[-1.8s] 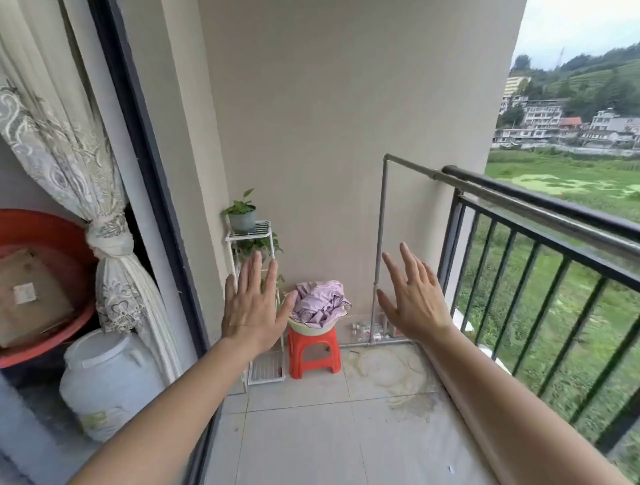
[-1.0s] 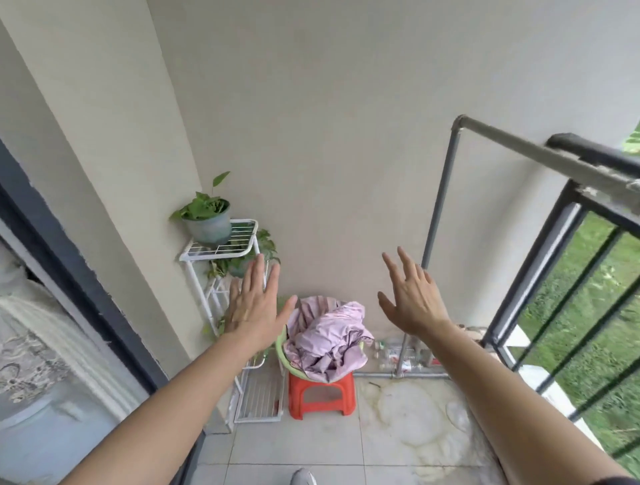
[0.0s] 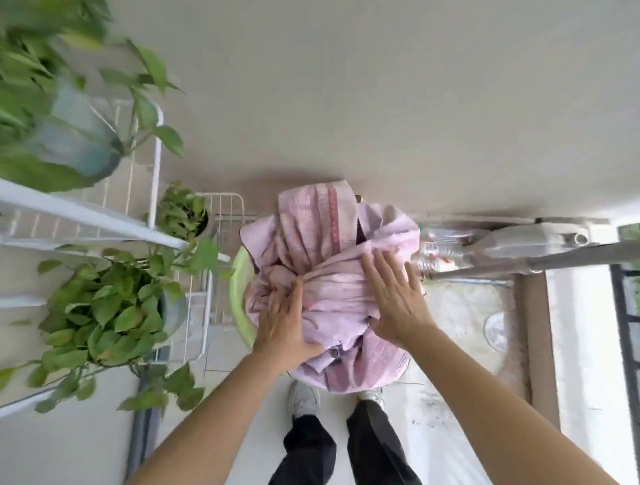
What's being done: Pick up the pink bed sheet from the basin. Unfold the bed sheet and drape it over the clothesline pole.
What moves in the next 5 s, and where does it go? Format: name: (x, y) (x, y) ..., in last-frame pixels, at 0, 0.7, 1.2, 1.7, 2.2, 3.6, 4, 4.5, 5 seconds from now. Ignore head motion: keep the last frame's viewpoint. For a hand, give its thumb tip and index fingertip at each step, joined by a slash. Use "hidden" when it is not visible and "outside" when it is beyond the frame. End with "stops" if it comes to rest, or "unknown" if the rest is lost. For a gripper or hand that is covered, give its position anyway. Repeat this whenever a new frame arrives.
pink floral bed sheet: (333, 290) (330, 291) (447, 284) hidden hidden hidden hidden hidden hidden
left hand: (325, 346)/(296, 278) (286, 328)/(280, 286) unknown
right hand: (371, 317)/(370, 254) (375, 274)/(379, 236) unknown

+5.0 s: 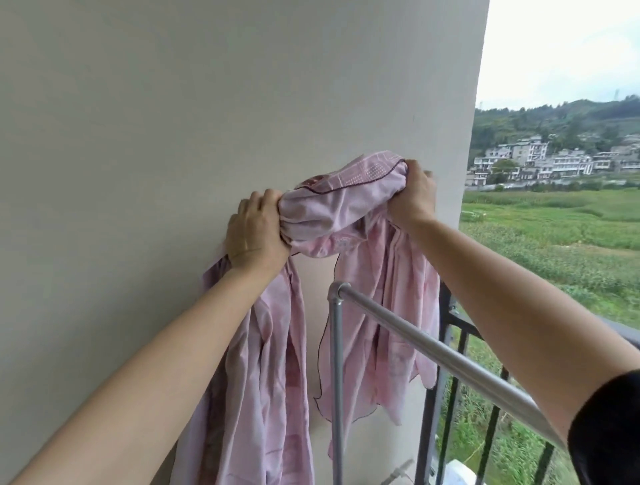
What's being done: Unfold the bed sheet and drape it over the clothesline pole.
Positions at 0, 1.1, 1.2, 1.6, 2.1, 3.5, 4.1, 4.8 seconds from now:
pink floral bed sheet: (335, 225) (374, 468) (373, 470) (418, 476) outside outside outside outside
left hand: (280, 232)/(275, 207) (355, 349)/(361, 344) (341, 340)/(342, 331) (365, 305)/(352, 316) (359, 317)/(353, 329) (356, 284)/(351, 287) (349, 258)/(344, 259) (376, 268)/(371, 272)
right hand: (400, 190)/(399, 170) (415, 309)/(403, 281) (404, 331)/(394, 293) (464, 371)/(407, 342) (545, 381)/(519, 380) (449, 353)/(468, 342) (467, 292)/(505, 328) (539, 401)/(556, 434)

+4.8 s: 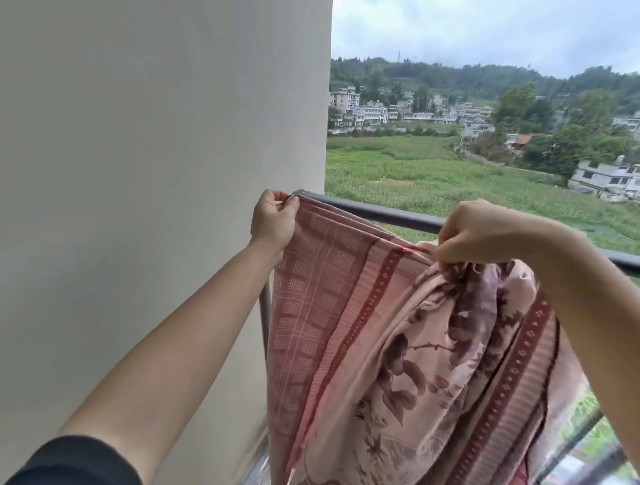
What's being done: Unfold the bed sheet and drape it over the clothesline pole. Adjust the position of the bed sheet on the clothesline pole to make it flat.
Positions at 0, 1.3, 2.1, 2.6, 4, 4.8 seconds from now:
pink floral bed sheet: (410, 355) (365, 341) (394, 387) (400, 387) (522, 436) outside
left hand: (299, 192)/(293, 198) (247, 261)/(243, 259) (293, 225)/(288, 227) (341, 231)/(337, 223) outside outside
right hand: (436, 256)/(447, 270) (287, 211)/(281, 211) (472, 261)/(503, 285) (631, 307)/outside outside outside

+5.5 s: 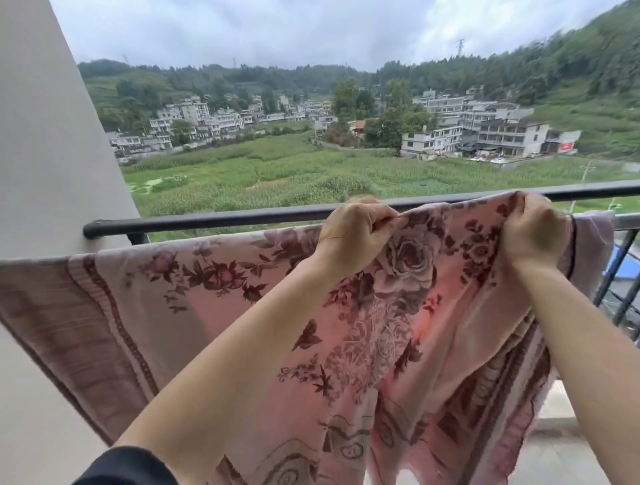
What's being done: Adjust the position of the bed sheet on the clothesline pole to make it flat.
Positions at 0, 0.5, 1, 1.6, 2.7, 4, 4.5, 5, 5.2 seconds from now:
pink floral bed sheet: (335, 350) (383, 359) (428, 343) (408, 355) (251, 361) (244, 373) (287, 366) (394, 363) (453, 371)
left hand: (397, 222)/(397, 219) (452, 218)/(454, 220) (513, 187)/(513, 186) (428, 201)/(422, 204) outside/(0, 265) (17, 248)/(18, 249) (218, 238)/(221, 235) (365, 246)/(345, 231) (450, 252)/(433, 231)
right hand: (526, 201)/(520, 210) (550, 213)/(542, 218) (610, 215)/(599, 212) (528, 205)/(526, 190) (254, 233)/(263, 235) (251, 237)/(262, 227) (359, 243)/(382, 225) (488, 255)/(498, 223) (590, 241)/(627, 220)

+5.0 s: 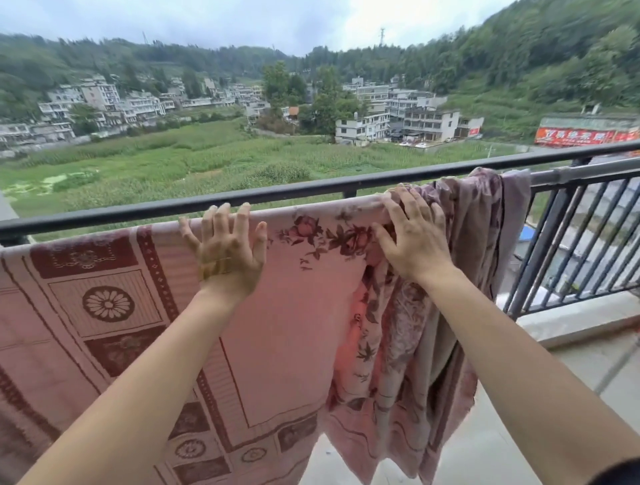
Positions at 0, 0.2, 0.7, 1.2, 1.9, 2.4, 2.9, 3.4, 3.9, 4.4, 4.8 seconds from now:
pink floral bed sheet: (300, 335) (353, 333) (399, 309) (449, 279) (531, 280) (554, 267) (549, 269) (623, 248) outside outside outside
left hand: (261, 225)/(244, 212) (342, 224)/(329, 205) (373, 204)/(370, 207) (374, 197)/(362, 205) (495, 171)/(476, 171) (532, 168)/(523, 176) (547, 172)/(522, 166) (588, 141)/(570, 149) (634, 160)/(628, 159) outside outside
right hand: (378, 224)/(385, 195) (455, 205)/(481, 185) (527, 172)/(532, 176) (495, 166)/(492, 186) (592, 155)/(593, 159) outside (632, 164)/(621, 157) outside outside outside outside

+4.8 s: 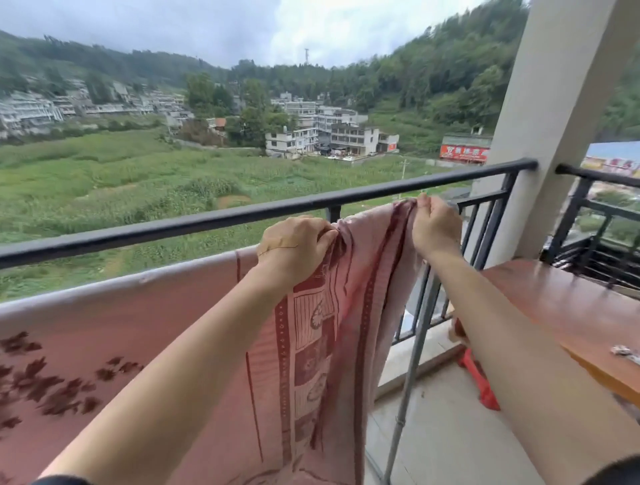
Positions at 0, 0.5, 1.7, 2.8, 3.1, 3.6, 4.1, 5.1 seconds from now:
pink floral bed sheet: (240, 380) (272, 352) (365, 346) (383, 366) (396, 359) (362, 376) (267, 414) outside
left hand: (334, 228)/(326, 229) (335, 221)/(322, 232) (393, 208)/(381, 219) (418, 225)/(408, 211) (410, 216)/(387, 223) (350, 206)/(316, 204) (181, 271)/(129, 270) outside
right hand: (428, 194)/(422, 212) (419, 212)/(431, 235) (469, 187)/(465, 195) (460, 220)/(456, 221) (461, 205)/(452, 212) (448, 195)/(438, 205) (451, 197)/(445, 205) (208, 249)/(234, 259)

